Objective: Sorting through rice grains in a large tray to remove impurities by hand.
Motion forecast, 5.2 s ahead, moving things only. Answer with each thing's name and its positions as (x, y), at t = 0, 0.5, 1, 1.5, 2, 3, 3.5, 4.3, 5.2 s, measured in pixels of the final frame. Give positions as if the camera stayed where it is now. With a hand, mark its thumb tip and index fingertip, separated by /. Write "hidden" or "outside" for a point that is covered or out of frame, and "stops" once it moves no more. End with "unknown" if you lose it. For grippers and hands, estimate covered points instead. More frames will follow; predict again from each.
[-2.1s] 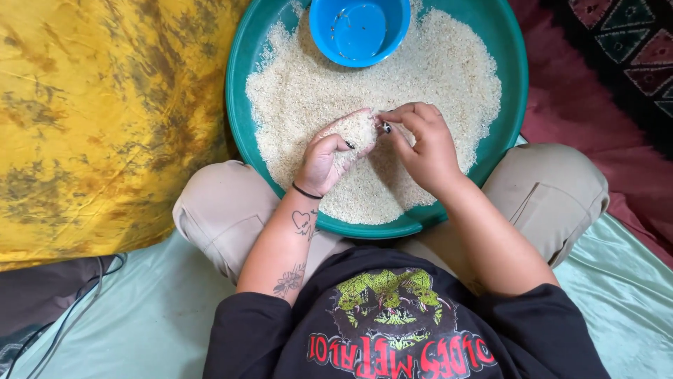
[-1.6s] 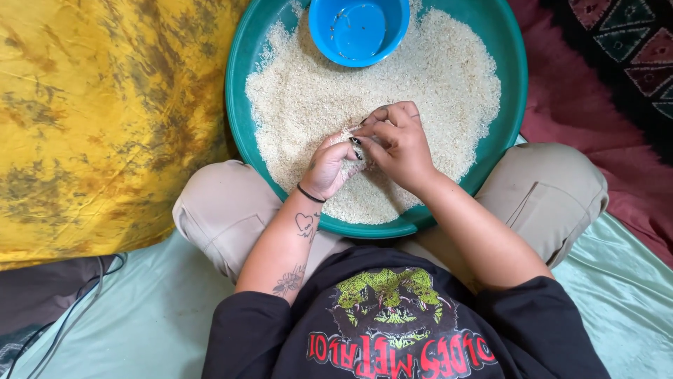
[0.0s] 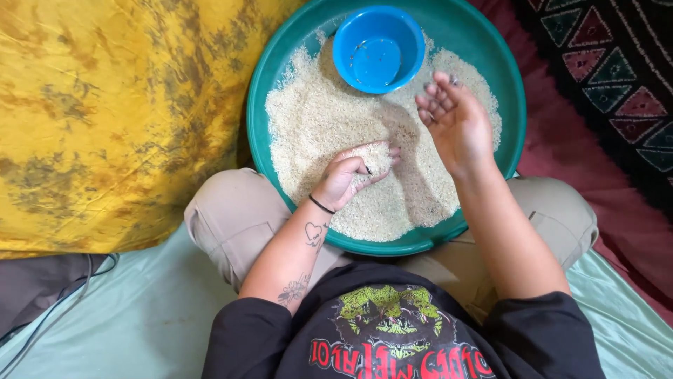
handful of white rice: (371, 160) (365, 169) (377, 171) (382, 167) (363, 166) hidden hidden hidden (391, 171)
left hand: (367, 170)/(385, 142) (361, 179)/(372, 156) (372, 181)/(386, 153) (377, 177)/(391, 149) (342, 143)/(383, 139) (373, 147)/(383, 142) (357, 138)/(373, 133) (326, 135)/(388, 144) (363, 146)/(384, 160)
right hand: (452, 81)/(436, 77) (378, 173)/(379, 151) (394, 155)/(395, 154) (426, 136)/(408, 137) (394, 164)/(391, 150) (369, 209)/(368, 207) (384, 178)/(378, 172) (415, 158)/(400, 139) (382, 179)/(377, 171)

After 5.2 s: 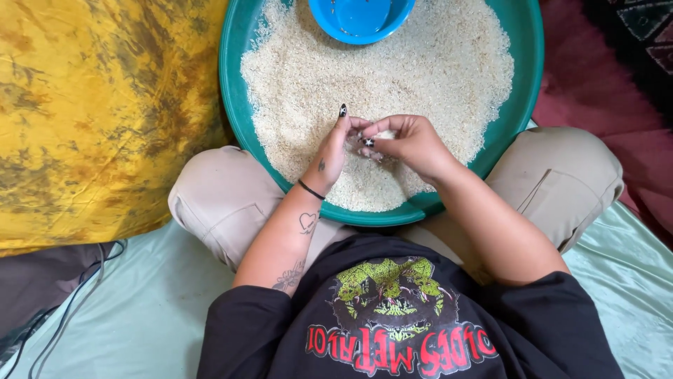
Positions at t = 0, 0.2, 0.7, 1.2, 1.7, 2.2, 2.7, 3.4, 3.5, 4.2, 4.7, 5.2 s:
handful of white rice: (381, 137) (379, 134) (378, 142) (368, 141) (371, 143) (370, 131) (370, 137) (370, 140) (370, 140) hidden hidden hidden
left hand: (346, 111)/(372, 124) (348, 114)/(382, 131) (321, 109)/(388, 115) (317, 114)/(381, 113) (315, 110)/(383, 110) (305, 106)/(380, 99) (297, 113)/(373, 97) (273, 113)/(352, 72) (271, 112)/(347, 69) (296, 137)/(345, 73) (296, 118)/(334, 77) (299, 113)/(386, 106)
right hand: (371, 146)/(365, 138) (392, 123)/(374, 111) (426, 124)/(408, 114) (370, 150)/(371, 143) (368, 139)/(373, 136) (386, 123)/(396, 96) (399, 113)/(374, 121) (407, 105)/(364, 117) (407, 102)/(360, 114) (391, 120)/(366, 118) (417, 99)/(357, 115) (428, 124)/(388, 85)

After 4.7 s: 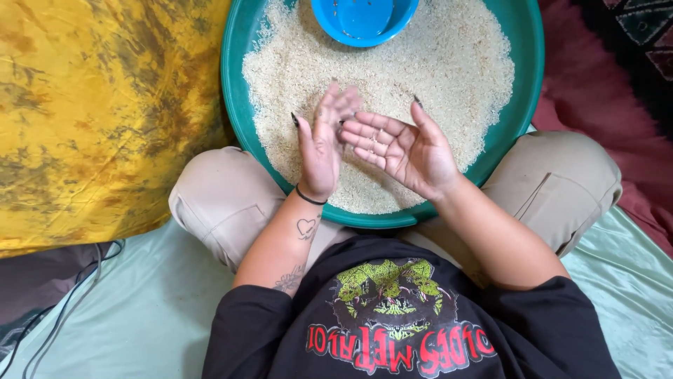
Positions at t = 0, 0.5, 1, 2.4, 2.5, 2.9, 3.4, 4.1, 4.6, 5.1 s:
handful of white rice: hidden hidden hidden (390, 116) (388, 120) (398, 122) (385, 130) (368, 136) (355, 136) (358, 136)
left hand: (297, 118)/(335, 78) (300, 113)/(387, 107) (347, 175)/(390, 109) (342, 122)/(336, 90) (342, 114)/(334, 86) (321, 104)/(371, 112) (307, 106)/(377, 111) (297, 109)/(379, 100) (281, 111)/(368, 96) (289, 117)/(372, 102)
right hand: (418, 101)/(358, 115) (429, 125)/(390, 86) (404, 109)/(354, 123) (398, 134)/(391, 114) (412, 120)/(403, 117) (435, 87)/(379, 89) (442, 91)/(382, 80) (403, 116)/(404, 113) (373, 166)/(375, 113) (355, 153)/(358, 151)

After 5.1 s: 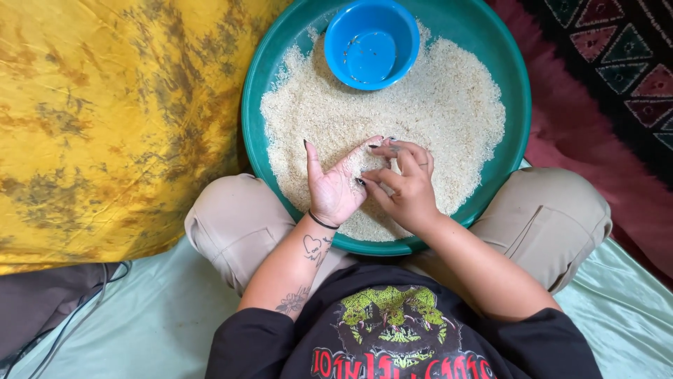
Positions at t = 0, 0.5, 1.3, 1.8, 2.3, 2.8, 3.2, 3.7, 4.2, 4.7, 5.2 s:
handful of white rice: (364, 164) (372, 168) (366, 148) (362, 138) (357, 138) hidden hidden hidden (377, 146) (362, 143) hidden
left hand: (301, 145)/(377, 135) (308, 144)/(385, 140) (309, 123)/(310, 113) (362, 140)/(351, 132) (360, 138)/(364, 115) (354, 143)/(359, 130) (347, 152)/(364, 127) (375, 155)/(347, 135) (362, 159)/(360, 134) (358, 155)/(370, 127) (363, 160)/(346, 141)
right hand: (361, 180)/(364, 178) (399, 154)/(394, 151) (377, 154)/(364, 136) (382, 155)/(385, 127) (408, 150)/(397, 127) (428, 140)/(419, 124) (416, 145)/(414, 129) (391, 169)/(416, 135) (394, 171)/(390, 147) (402, 158)/(386, 139) (414, 149)/(411, 136)

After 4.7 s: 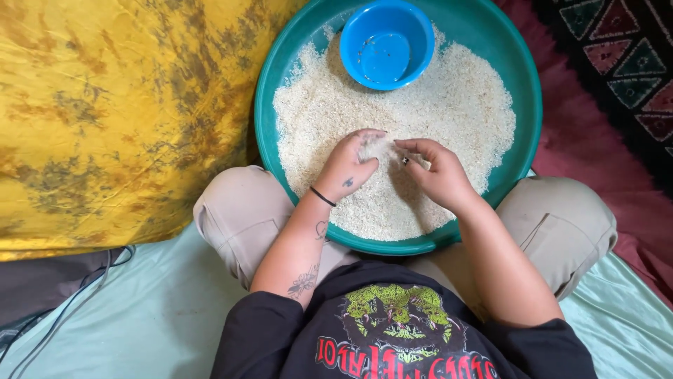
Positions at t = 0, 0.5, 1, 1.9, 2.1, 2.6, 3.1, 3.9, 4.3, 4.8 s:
handful of white rice: (375, 151) hidden hidden (390, 159) (389, 159) (392, 156) (387, 157) (375, 158) stops
left hand: (371, 162)/(384, 135) (374, 167)/(358, 147) (377, 198)/(357, 158) (352, 141)/(370, 141) (339, 133)/(368, 136) (316, 130)/(382, 125) (304, 138)/(375, 127) (314, 141)/(387, 132) stops
right hand: (413, 167)/(399, 148) (426, 159)/(424, 147) (402, 201)/(409, 161) (435, 162)/(427, 156) (442, 145)/(417, 146) (454, 141)/(416, 130) (456, 145)/(413, 135) (383, 178)/(381, 170) (394, 169)/(396, 162) (429, 148)/(411, 144)

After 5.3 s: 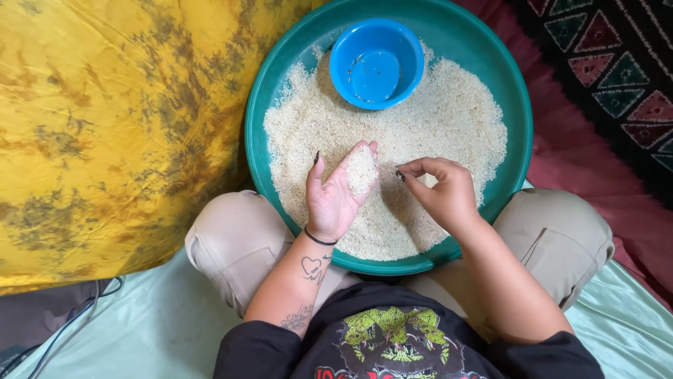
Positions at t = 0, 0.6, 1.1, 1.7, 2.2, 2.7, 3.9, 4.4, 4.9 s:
handful of white rice: (361, 171) (369, 158) (374, 150) (383, 164) (381, 163) (371, 168) hidden hidden (381, 136)
left hand: (313, 158)/(363, 141) (376, 183)/(332, 148) (371, 179)/(364, 159) (344, 173)/(353, 161) (358, 173)/(364, 158) (375, 172)/(377, 160) (382, 214)/(355, 167) (371, 173)/(365, 155) (378, 156)/(359, 125)
right hand: (405, 180)/(403, 174) (403, 51)/(407, 51) (380, 168)/(383, 151) (428, 161)/(419, 158) (439, 148)/(419, 149) (412, 162)/(409, 158) (383, 212)/(390, 171) (407, 175)/(401, 160) (392, 159)/(399, 128)

